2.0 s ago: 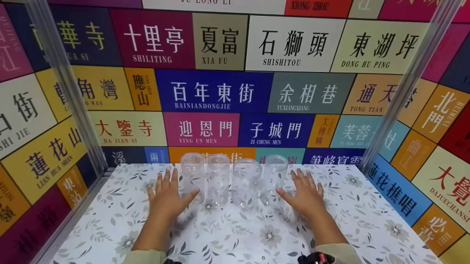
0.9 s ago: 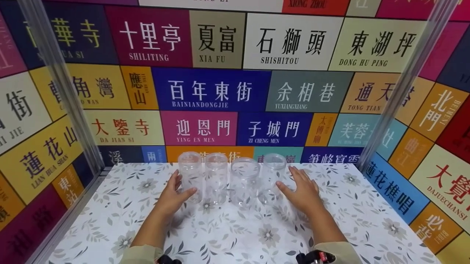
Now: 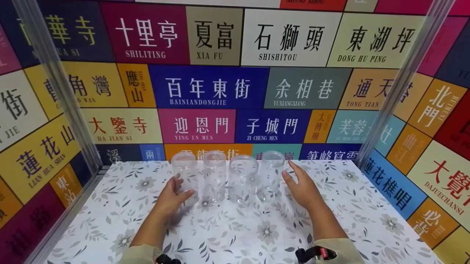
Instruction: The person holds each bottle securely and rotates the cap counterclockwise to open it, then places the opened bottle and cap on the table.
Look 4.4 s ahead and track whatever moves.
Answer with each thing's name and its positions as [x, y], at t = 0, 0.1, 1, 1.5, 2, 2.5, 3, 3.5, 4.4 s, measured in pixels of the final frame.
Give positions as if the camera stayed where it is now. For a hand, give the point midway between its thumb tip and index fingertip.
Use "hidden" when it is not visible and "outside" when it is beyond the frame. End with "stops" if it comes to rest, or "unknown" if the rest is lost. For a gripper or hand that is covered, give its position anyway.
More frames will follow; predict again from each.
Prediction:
clear plastic bottle: [187, 180] [184, 180] [184, 172] [201, 173] [214, 176] [220, 181] [222, 185] stops
translucent screw cap: [184, 158] [181, 157] [183, 149] [206, 150] [223, 155] [235, 163] [241, 169] [243, 171] [244, 172]
left hand: [192, 177] [192, 177] [195, 170] [208, 172] [216, 176] [221, 180] [226, 183] stops
right hand: [291, 162] [291, 161] [280, 155] [265, 156] [261, 156] [252, 159] [247, 165] [249, 167] [250, 170]

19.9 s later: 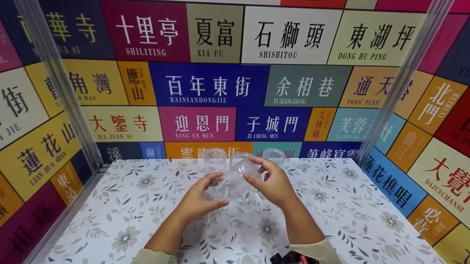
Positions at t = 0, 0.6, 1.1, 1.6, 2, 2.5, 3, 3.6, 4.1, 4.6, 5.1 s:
clear plastic bottle: [226, 183] [225, 180] [215, 173] [195, 162] [185, 157] [168, 160] [156, 166] [148, 167] [145, 169] stops
translucent screw cap: [249, 169] [251, 165] [259, 161] [274, 158] [289, 159] [306, 157] [305, 161] [296, 176] [295, 185] [293, 190] [293, 190]
left hand: [231, 184] [228, 182] [219, 173] [201, 162] [190, 158] [174, 161] [160, 166] [153, 168] [149, 170] stops
right hand: [251, 164] [256, 159] [262, 154] [278, 156] [293, 156] [313, 149] [314, 156] [297, 171] [296, 178] [294, 185] [296, 184]

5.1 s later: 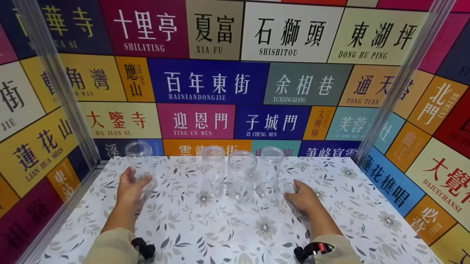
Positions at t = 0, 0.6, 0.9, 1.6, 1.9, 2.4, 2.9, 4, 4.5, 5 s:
left hand: [145, 169] [141, 163] [136, 160] [161, 158] [174, 162] [191, 166] [207, 172] [219, 176] stops
right hand: [294, 182] [296, 171] [297, 165] [296, 159] [294, 156] [290, 153] [280, 151] [257, 153] [255, 154] [248, 152]

